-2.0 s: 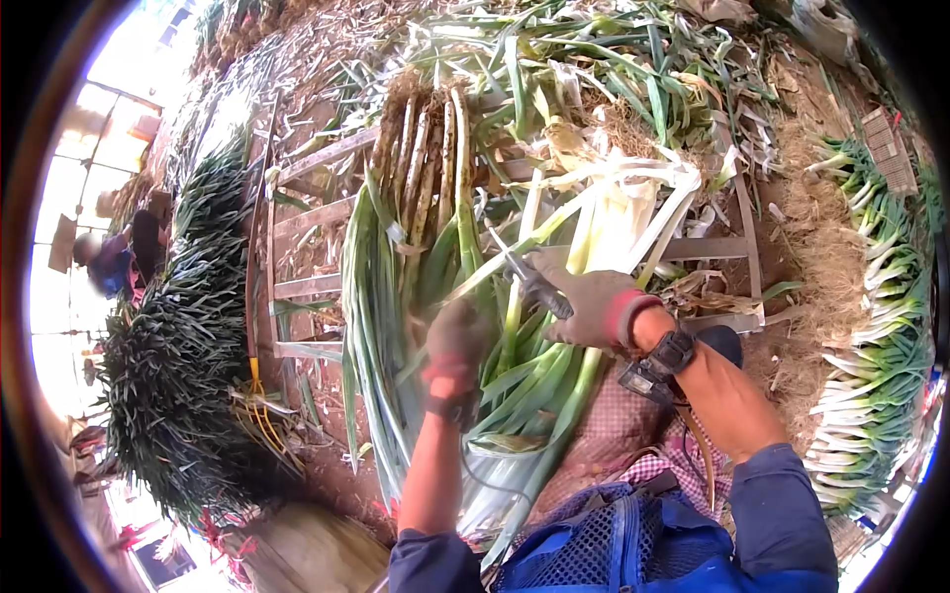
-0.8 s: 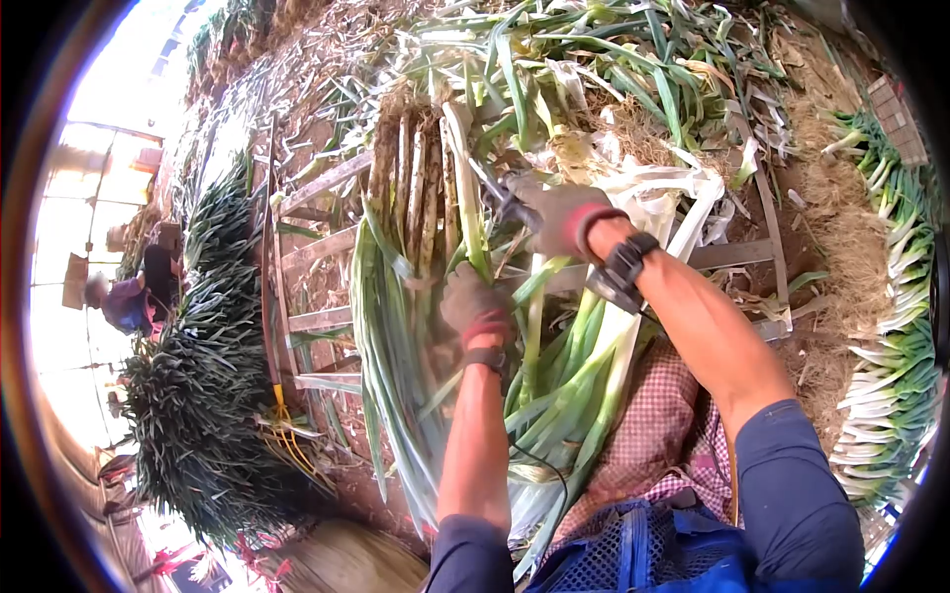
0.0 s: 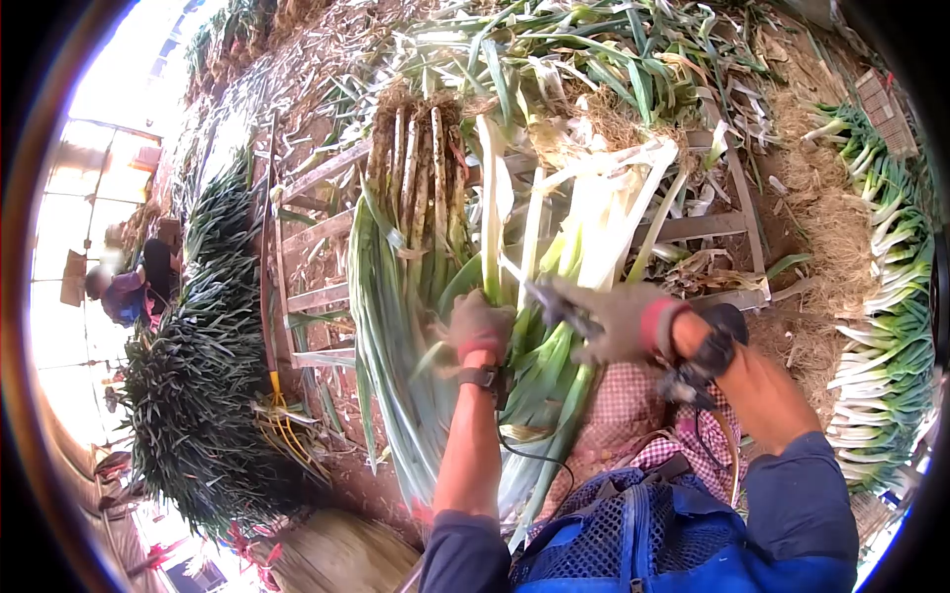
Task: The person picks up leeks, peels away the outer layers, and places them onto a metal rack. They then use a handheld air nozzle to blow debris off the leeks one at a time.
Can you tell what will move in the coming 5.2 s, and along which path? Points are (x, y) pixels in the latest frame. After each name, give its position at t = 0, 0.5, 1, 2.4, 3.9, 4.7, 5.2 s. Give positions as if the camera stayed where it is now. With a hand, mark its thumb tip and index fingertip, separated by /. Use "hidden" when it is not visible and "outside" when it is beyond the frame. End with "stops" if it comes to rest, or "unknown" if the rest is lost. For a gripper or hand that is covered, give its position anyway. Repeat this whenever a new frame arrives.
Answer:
handheld air nozzle: (552, 302) (564, 269) (509, 305) (480, 263) (564, 296) (491, 270) (483, 194)
medium leek: (491, 245) (542, 274) (555, 255) (555, 255) hidden hidden hidden
long straight leek: hidden hidden (441, 228) (439, 214) (559, 244) (507, 235) (507, 235)
left hand: (506, 301)/(490, 298) (545, 321)/(532, 323) (475, 301)/(462, 293) (450, 267)/(437, 263) (531, 342)/(513, 339) (466, 285)/(451, 280) (463, 278)/(454, 279)
right hand: (579, 354)/(563, 276) (581, 330)/(573, 241) (539, 354)/(522, 274) (498, 295)/(493, 231) (577, 362)/(572, 274) (514, 319)/(510, 255) (497, 229)/(498, 180)

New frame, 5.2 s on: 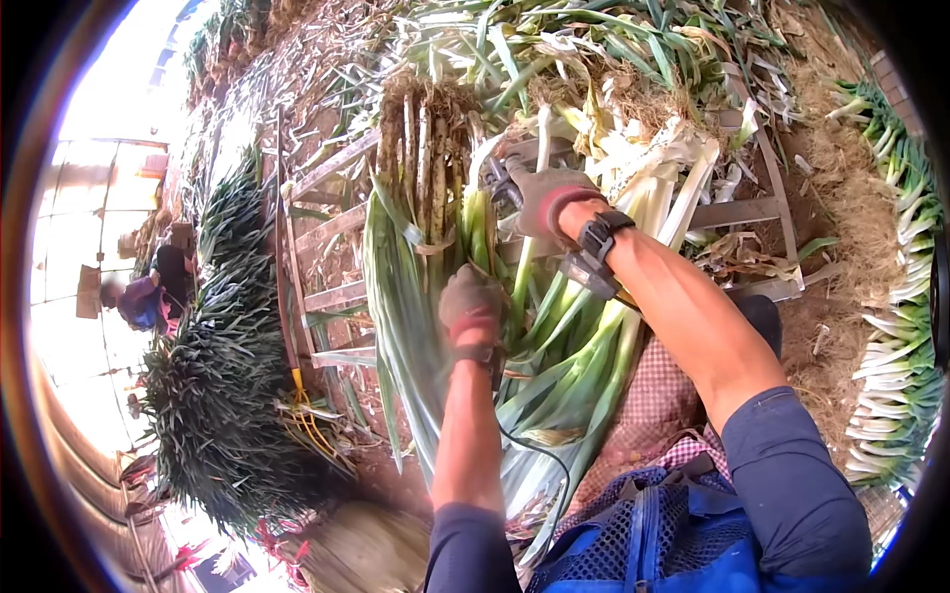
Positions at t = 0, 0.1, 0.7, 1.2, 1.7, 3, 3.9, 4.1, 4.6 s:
handheld air nozzle: (503, 184) (507, 202) (565, 334) (566, 337) (596, 296) (537, 246) (545, 333) (532, 333) (524, 316)
leek with loose outer skin: (477, 225) (476, 224) (485, 233) (485, 233) (485, 233) (499, 243) (529, 259) (514, 248) (514, 248)
left hand: (485, 273)/(476, 274) (483, 271)/(477, 273) (485, 279)/(485, 278) (484, 248)/(486, 252) (361, 45)/(387, 43) (513, 301)/(491, 284) (543, 338)/(527, 314) (506, 329)/(499, 315) (491, 275)/(476, 274)
right hand: (521, 222)/(519, 168) (525, 239)/(523, 179) (593, 384)/(579, 303) (590, 393)/(573, 311) (599, 365)/(610, 270) (550, 292)/(547, 211) (568, 378)/(560, 293) (558, 372)/(548, 294) (548, 351)/(534, 276)

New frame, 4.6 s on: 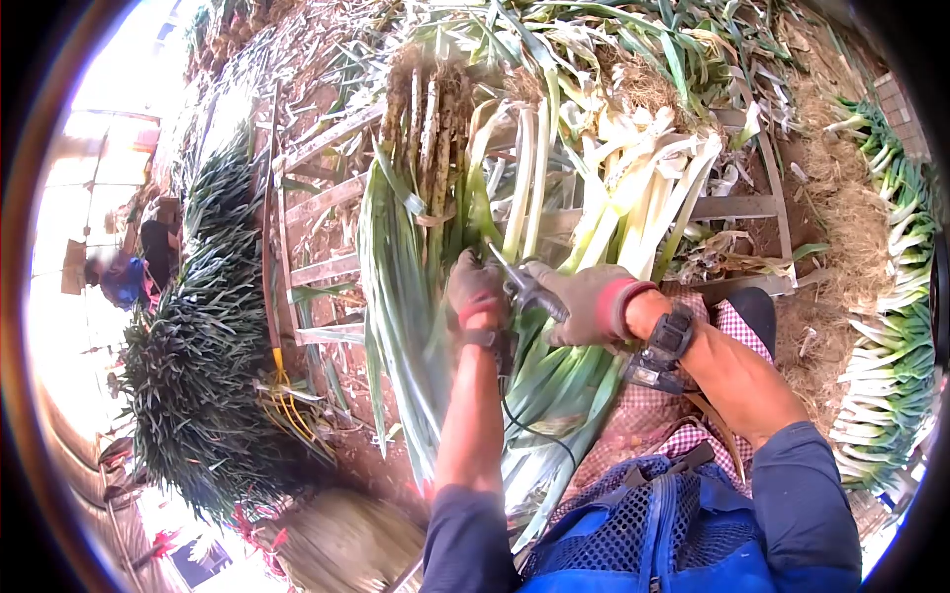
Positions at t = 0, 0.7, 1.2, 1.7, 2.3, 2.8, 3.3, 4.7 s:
handheld air nozzle: (530, 289) (529, 254) (538, 290) (515, 215) (534, 260) (583, 253) (549, 312) (477, 184)
thin leek: (481, 212) (491, 241) (490, 245) (492, 240) (489, 248) (497, 230) stops
thick leek: hidden hidden hidden hidden hidden hidden (431, 245) (458, 208)
left hand: (492, 250)/(476, 249) (508, 281)/(492, 282) (507, 300)/(497, 289) (511, 298)/(503, 297) (501, 332)/(498, 327) (427, 287)/(413, 270) (466, 314)/(438, 297) (488, 246)/(459, 247)
right hand: (554, 326)/(541, 249) (554, 297)/(545, 231) (568, 332)/(552, 263) (540, 253)/(532, 195) (552, 311)/(548, 228) (582, 307)/(591, 218) (574, 365)/(558, 276) (504, 219)/(490, 161)

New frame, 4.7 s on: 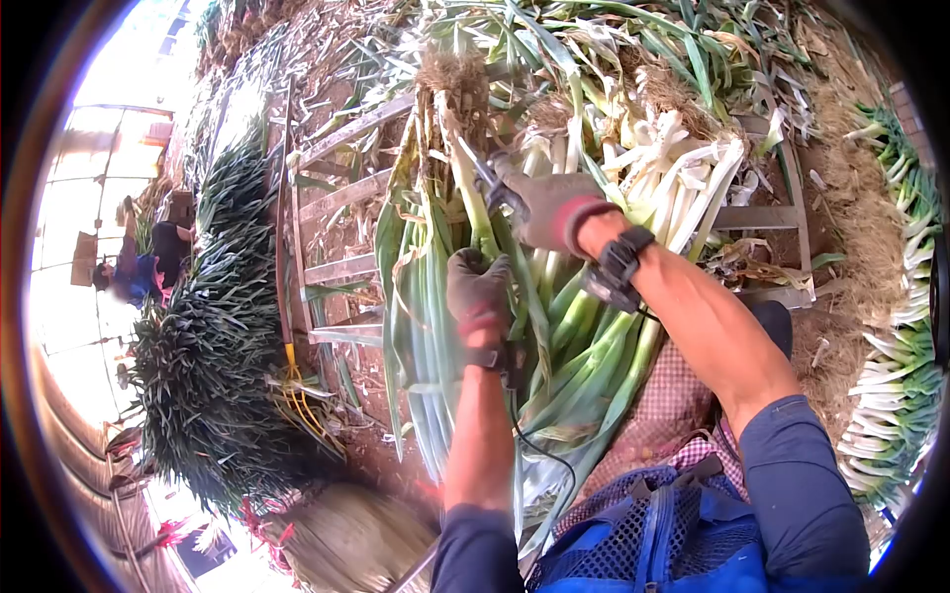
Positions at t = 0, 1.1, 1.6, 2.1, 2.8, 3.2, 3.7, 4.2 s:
handheld air nozzle: (497, 190) (543, 316) (535, 329) (508, 203) (586, 295) (647, 285) (575, 330) (552, 321)
thick leek: (477, 212) (469, 233) (468, 237) (469, 234) (413, 197) (525, 160) (526, 255) (526, 255)
left hand: (507, 253)/(477, 252) (488, 279)/(464, 262) (489, 280)/(461, 262) (487, 274)/(461, 263) (423, 221)/(423, 186) (539, 182)/(529, 171) (436, 239)/(419, 236) (486, 311)/(472, 285)
right hand: (525, 227)/(511, 166) (570, 365)/(544, 281) (562, 369)/(539, 286) (532, 248)/(524, 181) (613, 361)/(593, 262) (647, 358)/(657, 252) (599, 392)/(585, 296) (582, 373)/(558, 292)

